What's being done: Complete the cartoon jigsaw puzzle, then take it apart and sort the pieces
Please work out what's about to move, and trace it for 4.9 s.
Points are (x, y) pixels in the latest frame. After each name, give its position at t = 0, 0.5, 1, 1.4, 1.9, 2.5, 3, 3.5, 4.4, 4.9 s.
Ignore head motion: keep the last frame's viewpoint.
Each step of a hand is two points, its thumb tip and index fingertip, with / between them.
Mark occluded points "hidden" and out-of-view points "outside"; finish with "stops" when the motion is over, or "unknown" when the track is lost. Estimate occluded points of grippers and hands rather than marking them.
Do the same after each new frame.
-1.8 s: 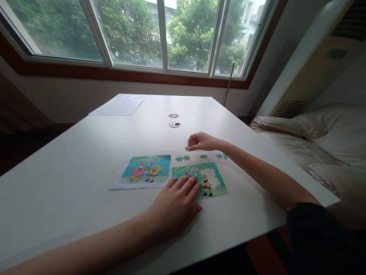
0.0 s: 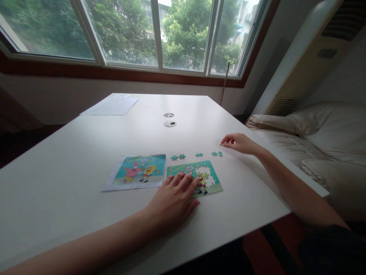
green patterned jigsaw piece: (222, 144) (222, 146) (222, 148) (215, 151) (211, 170) (210, 175) (208, 179) (209, 179) hidden hidden
left hand: (197, 200)/(200, 180) (196, 201)/(200, 182) (196, 201)/(201, 183) (195, 201)/(203, 186) stops
right hand: (224, 145)/(222, 145) (225, 147)/(224, 146) (225, 150)/(225, 148) (219, 154)/(214, 151) (214, 175)/(205, 171) (211, 177)/(211, 174) (209, 182)/(210, 182) (210, 181)/(212, 181) (215, 165)/(215, 163) (223, 153)/(220, 152)

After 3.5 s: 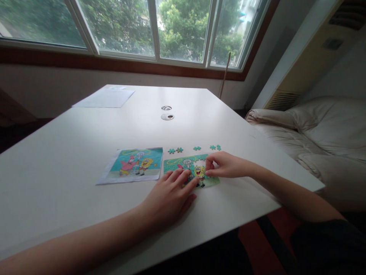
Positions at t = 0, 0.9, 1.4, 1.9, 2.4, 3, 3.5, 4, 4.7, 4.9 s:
teal jigsaw piece: (212, 147) (212, 147) (212, 147) (212, 147) (209, 147) (198, 159) (197, 161) hidden hidden hidden
left hand: (193, 195)/(201, 180) (192, 195)/(200, 180) (196, 194)/(201, 180) (202, 193)/(206, 177) (195, 195)/(202, 175) stops
right hand: (208, 174)/(209, 174) (213, 158)/(212, 156) (221, 147)/(219, 145) (216, 148)/(214, 145) (211, 149)/(213, 148) (198, 162)/(198, 161) (198, 163)/(198, 161) (205, 154)/(204, 154) (190, 150)/(188, 149) (180, 151)/(180, 149)

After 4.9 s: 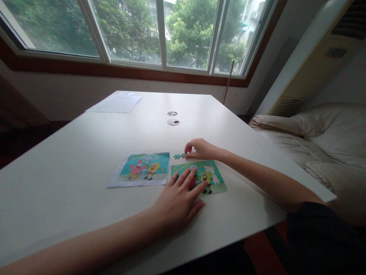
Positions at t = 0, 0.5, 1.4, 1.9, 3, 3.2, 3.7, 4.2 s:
teal jigsaw piece: (185, 155) (192, 155) (226, 169) (220, 175) (215, 179) (215, 180) hidden hidden
left hand: (202, 203)/(208, 182) (202, 203)/(208, 181) (202, 202)/(209, 182) (204, 203)/(211, 187) (203, 202)/(211, 187) (204, 202)/(211, 187) (203, 202)/(210, 187) (218, 219)/(222, 200)
right hand: (186, 157)/(186, 154) (194, 157)/(193, 154) (230, 174)/(229, 169) (223, 177)/(223, 173) (219, 182)/(218, 183) (221, 184)/(216, 183) (228, 157)/(227, 157) (226, 158)/(225, 156)

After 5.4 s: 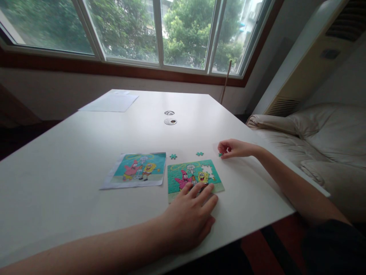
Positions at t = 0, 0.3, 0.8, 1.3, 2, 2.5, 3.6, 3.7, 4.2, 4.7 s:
teal jigsaw piece: (220, 154) (217, 156) (211, 158) (204, 166) hidden hidden hidden hidden hidden hidden
teal jigsaw piece: (200, 154) (200, 154) (200, 154) (200, 154) (200, 154) (207, 153) (210, 171) (209, 172) hidden hidden
right hand: (222, 159)/(221, 154) (218, 156)/(213, 153) (211, 158)/(207, 156) (205, 166)/(201, 165) (204, 152)/(199, 149) (209, 155)/(209, 152) (212, 174)/(210, 172) (211, 174)/(209, 171) (206, 167)/(200, 159) (173, 161)/(174, 155)

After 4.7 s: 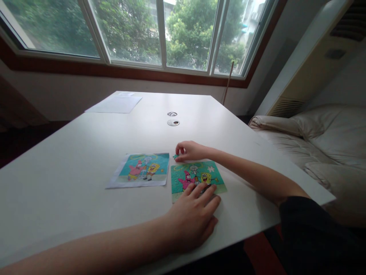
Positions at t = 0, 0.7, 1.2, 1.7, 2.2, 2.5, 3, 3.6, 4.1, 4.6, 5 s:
cartoon jigsaw puzzle board: (198, 180) (198, 180) (198, 180) (198, 180) (198, 180) (198, 180) (199, 181) (199, 182) (199, 181) (211, 172) (241, 160)
teal jigsaw piece: (176, 157) (212, 162) (210, 167) (211, 169) hidden hidden hidden hidden hidden hidden hidden
left hand: (217, 220)/(222, 200) (217, 221)/(222, 202) (217, 221)/(222, 201) (217, 220)/(223, 201) (215, 222)/(221, 201) (178, 205)/(189, 190) (164, 213)/(178, 201) (163, 219)/(177, 207) (163, 221)/(177, 206) (189, 219)/(196, 196) (240, 198)/(232, 177)
right hand: (176, 161)/(177, 155) (214, 165)/(210, 163) (212, 169)/(211, 167) (212, 168)/(215, 168) (211, 168)/(210, 162) (221, 177)/(214, 161) (222, 186)/(214, 164) (225, 191)/(216, 164) (225, 187)/(216, 164) (233, 177)/(223, 162) (260, 164)/(252, 154)

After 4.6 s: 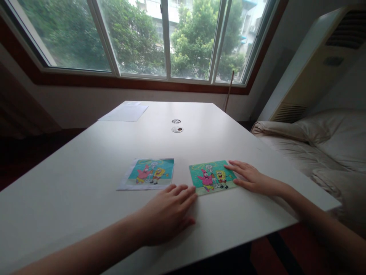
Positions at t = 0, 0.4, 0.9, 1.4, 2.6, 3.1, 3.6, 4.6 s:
cartoon jigsaw puzzle board: (213, 176) (243, 166) (251, 162) (251, 163) (255, 164) stops
cartoon reference picture sheet: (149, 173) (149, 173) (149, 173) (151, 173) (237, 141) (240, 143) stops
left hand: (193, 221)/(200, 199) (241, 201)/(234, 181) (252, 194)/(243, 178) (152, 187)/(159, 175) (185, 174)/(184, 161) (187, 162)/(175, 151) unknown
right hand: (235, 182)/(226, 167) (262, 170)/(254, 159) (268, 164)/(261, 156) (266, 163)/(260, 156) (248, 148)/(243, 145) (198, 157)/(202, 146) (192, 164)/(197, 151) unknown

